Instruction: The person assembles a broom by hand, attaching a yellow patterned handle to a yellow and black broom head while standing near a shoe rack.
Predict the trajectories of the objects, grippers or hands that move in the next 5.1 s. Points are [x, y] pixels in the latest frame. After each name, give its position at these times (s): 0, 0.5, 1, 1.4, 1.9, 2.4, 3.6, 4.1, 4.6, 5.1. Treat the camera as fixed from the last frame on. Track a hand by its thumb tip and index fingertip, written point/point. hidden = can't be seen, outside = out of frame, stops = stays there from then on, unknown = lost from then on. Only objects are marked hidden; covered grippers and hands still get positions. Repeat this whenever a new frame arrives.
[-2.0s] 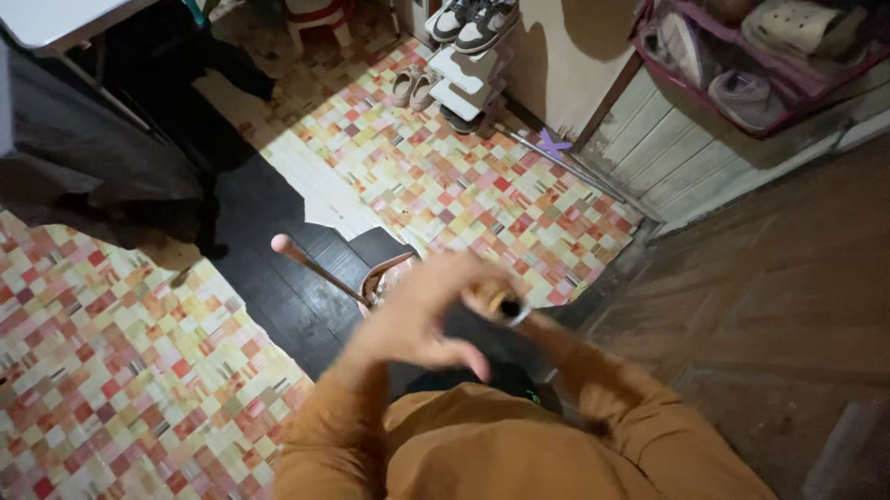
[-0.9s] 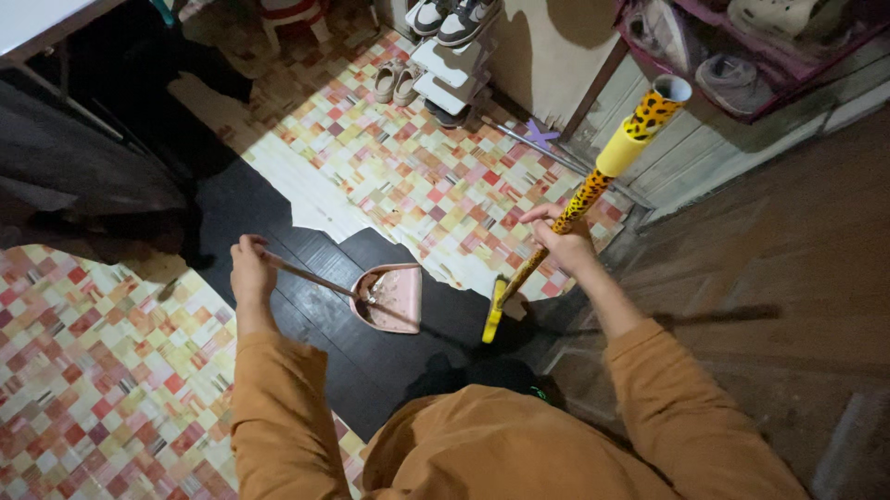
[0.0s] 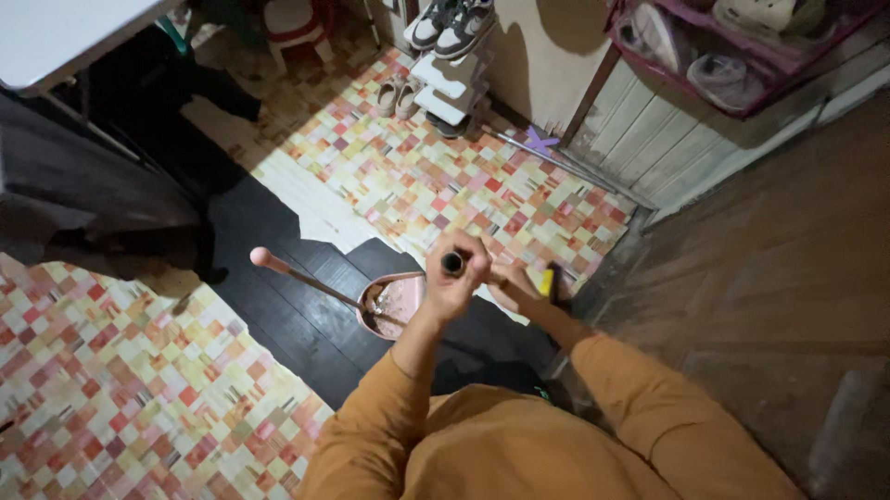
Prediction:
yellow broom with leopard-print handle: [495, 279] [479, 283] [514, 293] [488, 281] [474, 284] [500, 294] [482, 289] [485, 290] [417, 240] [203, 171]
left hand: [479, 262]/[479, 259] [528, 317]/[511, 307] [486, 271]/[483, 289] [489, 251]/[479, 272] [529, 344]/[508, 350] [484, 278]/[477, 294] [482, 326]/[459, 327] [480, 276]/[471, 288] [432, 231]/[416, 226] [94, 185]/[128, 171]
right hand: [490, 274]/[473, 271] [461, 279]/[459, 274] [499, 282]/[490, 276] [462, 271]/[462, 270] [462, 304]/[455, 289] [483, 295]/[484, 301] [472, 295]/[461, 281] [464, 292]/[457, 291] [416, 250]/[407, 224] [319, 238]/[308, 212]

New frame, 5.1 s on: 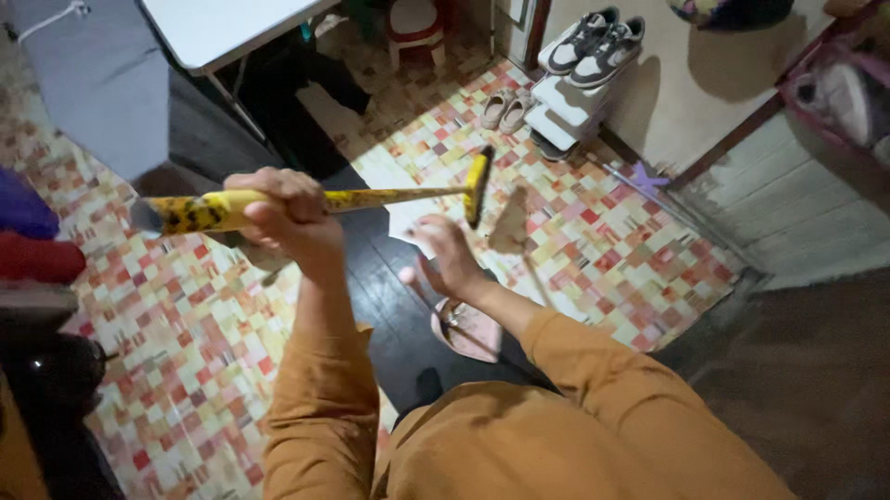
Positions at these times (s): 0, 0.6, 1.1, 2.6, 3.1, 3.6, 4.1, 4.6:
yellow broom with leopard-print handle: [348, 200] [289, 186] [331, 177] [463, 186] [470, 184] [450, 227] [419, 190] [412, 243]
pink long-handled dustpan: [464, 328] [433, 292] [455, 266] [628, 266] [606, 268] stops
left hand: [252, 214]/[273, 193] [275, 172]/[275, 169] [311, 152]/[316, 154] [466, 180]/[455, 185] [491, 189]/[482, 190] [467, 219]/[457, 222] [426, 212]/[421, 205] [419, 249]/[417, 239]
right hand: [415, 254]/[410, 227] [442, 254]/[444, 252] [569, 233]/[576, 238] [780, 212]/[805, 208] [789, 220]/[833, 221] [486, 215]/[471, 146] [428, 152]/[437, 160] [440, 227]/[446, 243]

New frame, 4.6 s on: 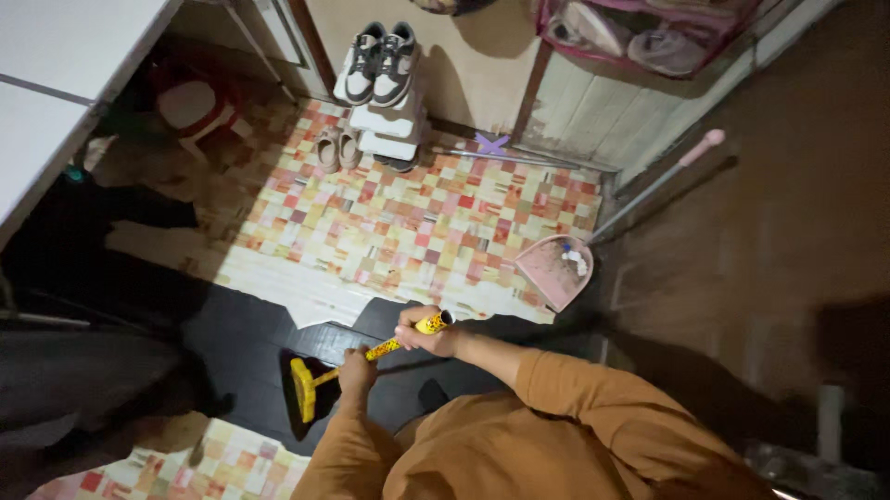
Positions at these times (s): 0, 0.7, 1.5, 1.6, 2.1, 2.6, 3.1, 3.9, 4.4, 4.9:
yellow broom with leopard-print handle: [375, 353] [500, 322] [384, 375] [390, 375] [490, 329] [535, 292] [415, 341] [503, 324] [537, 306] [434, 344]
left hand: [384, 348]/[376, 338] [515, 309]/[513, 293] [392, 368]/[383, 353] [398, 365]/[391, 350] [491, 336]/[486, 320] [531, 302]/[534, 289] [412, 348]/[409, 330] [501, 334]/[497, 307] [533, 304]/[536, 291] [429, 349]/[426, 336]
right hand: [397, 332]/[410, 343] [476, 353]/[498, 351] [421, 347]/[412, 347] [434, 345]/[427, 344] [523, 312]/[512, 312] [528, 318]/[509, 305] [464, 300]/[453, 305] [535, 315]/[521, 327] [529, 341]/[510, 345] [502, 299]/[488, 304]

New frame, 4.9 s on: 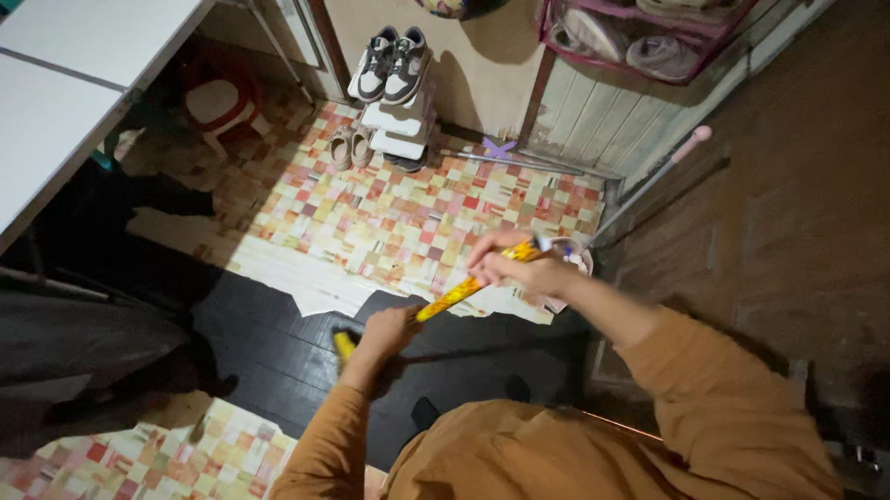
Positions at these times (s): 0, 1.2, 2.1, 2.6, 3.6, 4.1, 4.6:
yellow broom with leopard-print handle: [424, 314] [532, 297] [386, 349] [497, 313] [433, 330] [428, 347] [514, 316]
left hand: [421, 326]/[419, 314] [527, 303]/[530, 288] [386, 353]/[386, 341] [494, 323]/[491, 300] [424, 341]/[420, 326] [426, 353]/[424, 340] [515, 318]/[516, 305]
right hand: [488, 264]/[474, 268] [519, 319]/[498, 316] [429, 320]/[419, 325] [510, 323]/[494, 330] [494, 292]/[477, 296] [464, 326]/[452, 335] [514, 348]/[496, 352]

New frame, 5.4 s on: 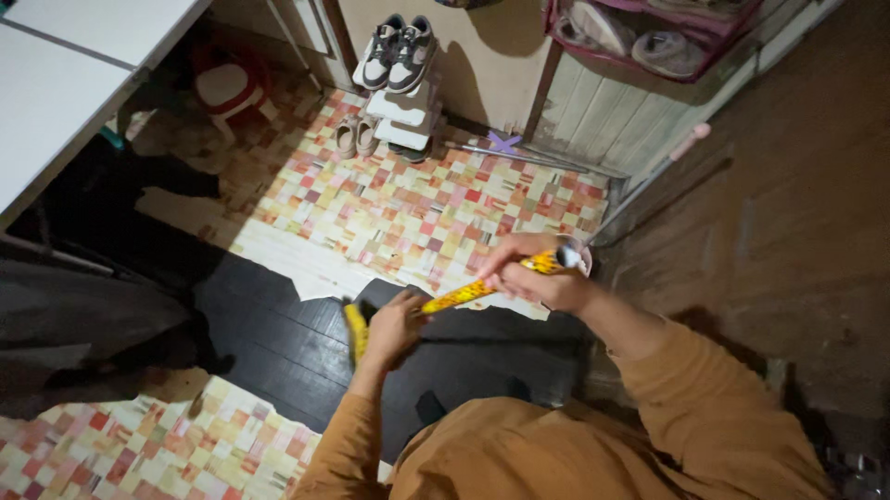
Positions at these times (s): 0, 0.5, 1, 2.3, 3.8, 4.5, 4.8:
yellow broom with leopard-print handle: [430, 307] [419, 321] [499, 293] [426, 324] [383, 340] [477, 303] [489, 295]
left hand: [426, 315]/[426, 301] [422, 330]/[417, 315] [511, 303]/[514, 291] [433, 332]/[426, 319] [391, 341]/[385, 330] [482, 317]/[483, 309] [508, 295]/[511, 286]
right hand: [504, 275]/[490, 278] [448, 291]/[435, 298] [477, 317]/[458, 317] [459, 304]/[446, 309] [420, 320]/[408, 323] [461, 317]/[445, 317] [449, 323]/[438, 322]

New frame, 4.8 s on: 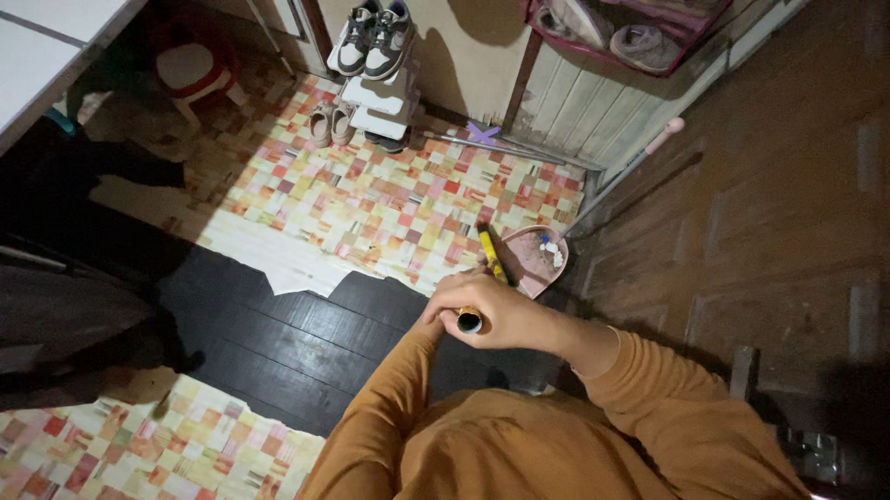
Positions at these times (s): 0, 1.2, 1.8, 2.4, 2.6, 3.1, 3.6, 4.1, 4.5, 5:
yellow broom with leopard-print handle: [478, 289] [409, 325] [483, 303] [442, 298] [408, 314] [459, 307] [523, 281] [468, 299] [415, 339] [495, 316]
left hand: [495, 289]/[498, 279] [408, 333]/[403, 325] [488, 308]/[493, 292] [444, 308]/[436, 289] [409, 323]/[405, 310] [461, 318]/[453, 300] [517, 289]/[519, 277] [459, 313]/[456, 296] [410, 342]/[408, 332] [481, 319]/[483, 306]
right hand: [442, 319]/[431, 318] [449, 281]/[436, 290] [455, 325]/[443, 324] [516, 255]/[501, 254] [468, 268]/[455, 270] [481, 286]/[467, 296] [519, 277]/[502, 276] [548, 252]/[525, 263] [457, 312]/[448, 324] [537, 305]/[523, 316]

